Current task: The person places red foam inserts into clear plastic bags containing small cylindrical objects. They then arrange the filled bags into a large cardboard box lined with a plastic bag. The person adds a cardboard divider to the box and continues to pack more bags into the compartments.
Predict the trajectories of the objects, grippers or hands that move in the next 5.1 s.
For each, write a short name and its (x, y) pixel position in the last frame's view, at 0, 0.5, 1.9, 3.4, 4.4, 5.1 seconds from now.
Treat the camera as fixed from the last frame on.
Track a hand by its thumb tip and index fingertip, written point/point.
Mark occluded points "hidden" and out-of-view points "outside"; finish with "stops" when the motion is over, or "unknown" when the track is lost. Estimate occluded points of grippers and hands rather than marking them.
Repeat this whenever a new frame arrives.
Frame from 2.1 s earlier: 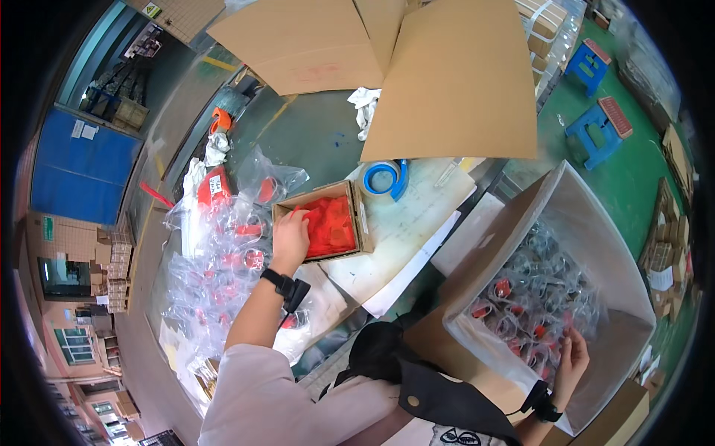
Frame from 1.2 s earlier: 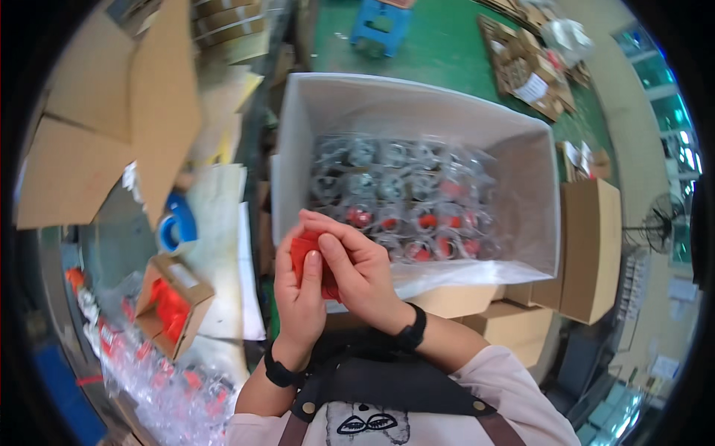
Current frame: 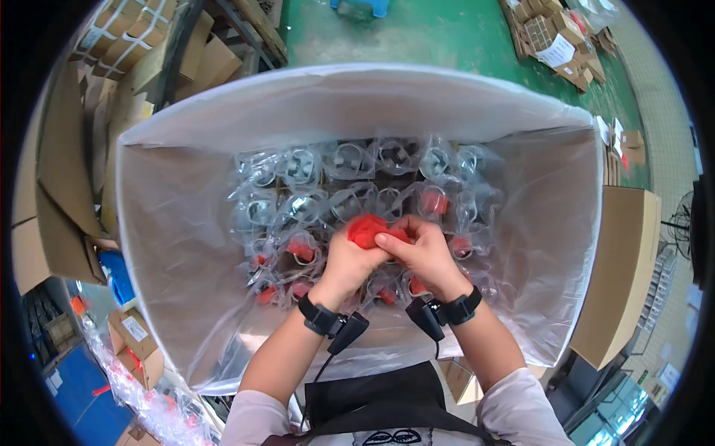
bunch of red inserts: (366, 231) (404, 243) (369, 251) (254, 249) (251, 249) (278, 242)
small red insert: hidden hidden hidden (247, 222) (258, 207) (258, 207)
left hand: (397, 244)/(387, 232) (398, 243)/(397, 234) (359, 257)/(361, 241) (251, 241)/(266, 237) (251, 240)/(263, 236) (277, 231)/(294, 223)
right hand: (380, 236)/(383, 228) (429, 202)/(420, 197) (367, 208)/(351, 204) (248, 218)/(249, 211) (261, 161)/(257, 161) (281, 194)/(282, 194)

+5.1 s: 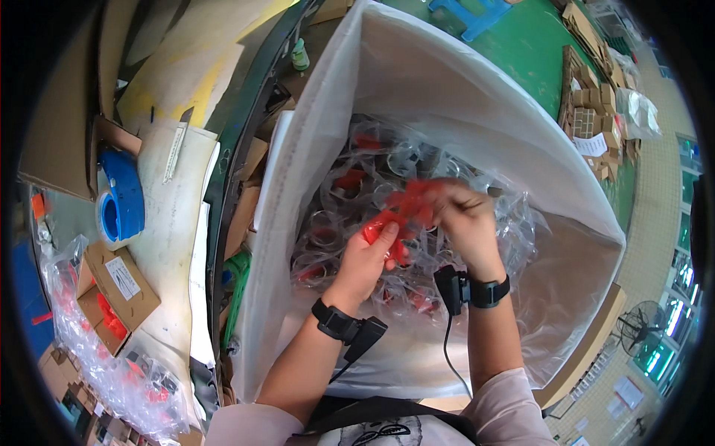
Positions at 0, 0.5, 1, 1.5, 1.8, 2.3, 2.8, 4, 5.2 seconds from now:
bunch of red inserts: (383, 232) (401, 235) (417, 241) (431, 234) (429, 232) (452, 233) (446, 237) (456, 293) hidden
small red insert: (418, 198) (412, 166) stops
small red insert: hidden hidden hidden hidden hidden (509, 205) (482, 188) stops
small red insert: hidden hidden hidden hidden hidden hidden (528, 203) hidden (524, 226)
left hand: (393, 222)/(404, 219) (409, 232)/(418, 225) (438, 240)/(434, 240) (442, 240)/(442, 229) (445, 239)/(444, 231) (467, 237)/(463, 229) (463, 242)/(457, 231) (469, 301)/(467, 282) (380, 380)/(372, 374)
right hand: (434, 194)/(428, 192) (436, 203)/(432, 200) (446, 242)/(446, 230) (464, 180)/(461, 176) (458, 243)/(457, 235) (515, 204)/(519, 206) (527, 203)/(533, 208) (516, 207)/(518, 202) (494, 352)/(494, 349)

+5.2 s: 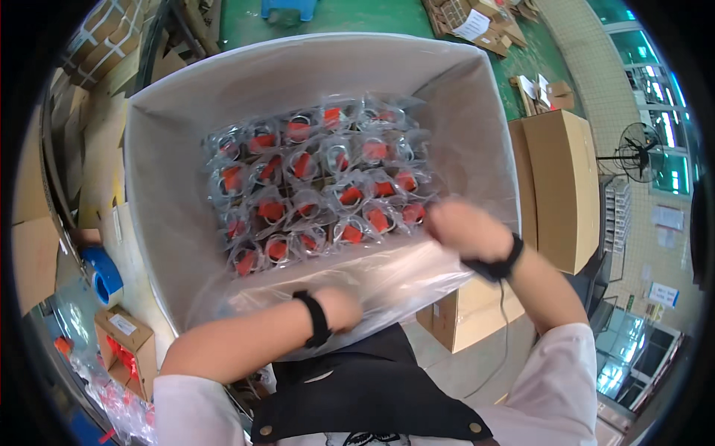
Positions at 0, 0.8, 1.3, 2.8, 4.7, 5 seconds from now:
left hand: (345, 320)/(338, 318) (409, 230)/(413, 219) (401, 233)/(397, 236) (393, 247)/(385, 251) (312, 247)/(299, 242) (316, 264)/(316, 252)
right hand: (435, 236)/(436, 234) (418, 238)/(434, 215) (422, 224)/(418, 217) (392, 238)/(383, 234) (327, 249)/(322, 237) (326, 242)/(330, 241)

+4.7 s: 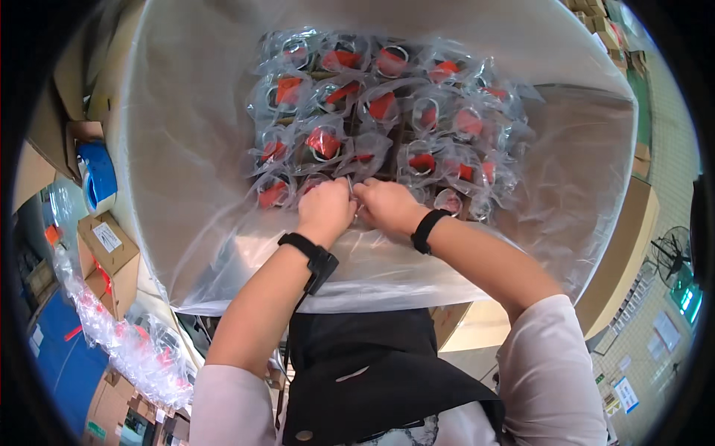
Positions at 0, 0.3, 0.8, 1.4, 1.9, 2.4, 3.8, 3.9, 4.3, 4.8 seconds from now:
left hand: (354, 205)/(341, 193) (349, 222)/(354, 207) (301, 216)/(289, 212) (312, 214)/(313, 206) (313, 220)/(315, 216) (267, 218)/(261, 213) (273, 223)/(278, 217) (275, 220)/(278, 211) (284, 208)/(283, 201) (281, 175)/(279, 152)
right hand: (370, 213)/(369, 196) (370, 202)/(375, 202) (374, 208)/(378, 208) (329, 192)/(327, 188) (331, 204)/(328, 199) (325, 199)/(326, 198) (291, 207)/(274, 202) (298, 213)/(283, 208) (298, 199)/(283, 185) (281, 146)/(283, 138)

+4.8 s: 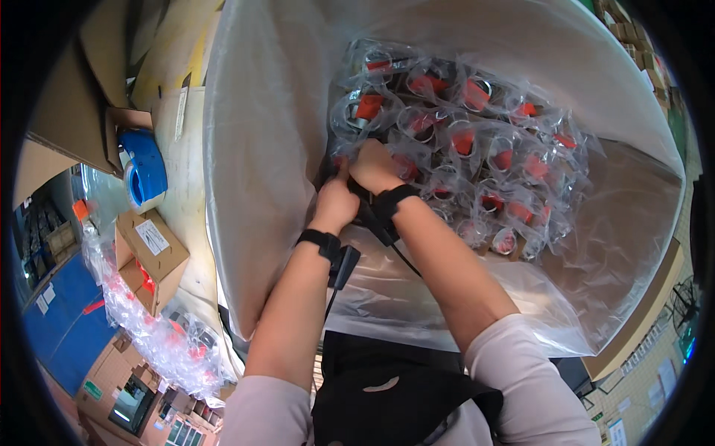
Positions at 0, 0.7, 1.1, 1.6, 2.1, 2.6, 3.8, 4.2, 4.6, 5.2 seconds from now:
left hand: (350, 191)/(348, 165) (346, 206)/(336, 174) (393, 184)/(390, 169) (390, 201)/(395, 175) (384, 198)/(386, 186) (404, 198)/(409, 179) (433, 221)/(424, 221) (426, 219)/(440, 183) (469, 209)/(464, 201) (468, 225)/(463, 216)
right hand: (354, 161)/(355, 152) (350, 195)/(343, 176) (404, 202)/(418, 180) (401, 165)/(403, 160) (406, 178)/(405, 174) (473, 241)/(478, 222) (436, 188)/(438, 175) (490, 243)/(489, 239) (477, 209)/(482, 198) (479, 214)/(480, 201)

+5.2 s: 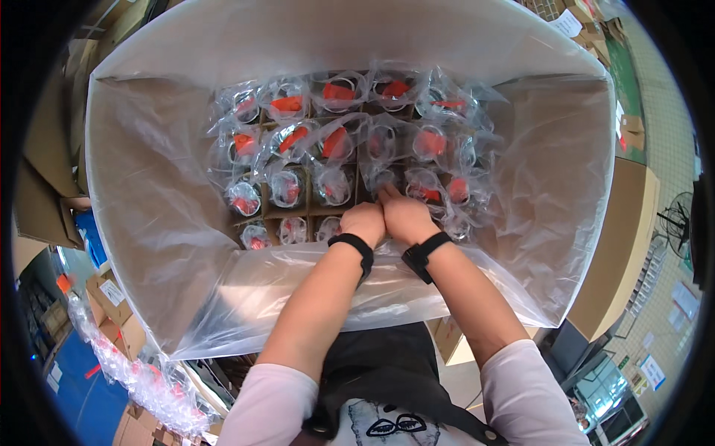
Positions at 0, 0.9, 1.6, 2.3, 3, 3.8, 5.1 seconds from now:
left hand: (380, 223)/(375, 215) (406, 203)/(402, 182) (407, 211)/(404, 208) (448, 214)/(448, 202) (433, 222)/(437, 200) (448, 188)/(449, 163) (415, 158)/(403, 150)
right hand: (384, 209)/(384, 196) (415, 203)/(417, 190) (414, 207)/(414, 198) (449, 199)/(449, 201) (442, 205)/(437, 207) (465, 164)/(460, 161) (433, 144)/(425, 139)

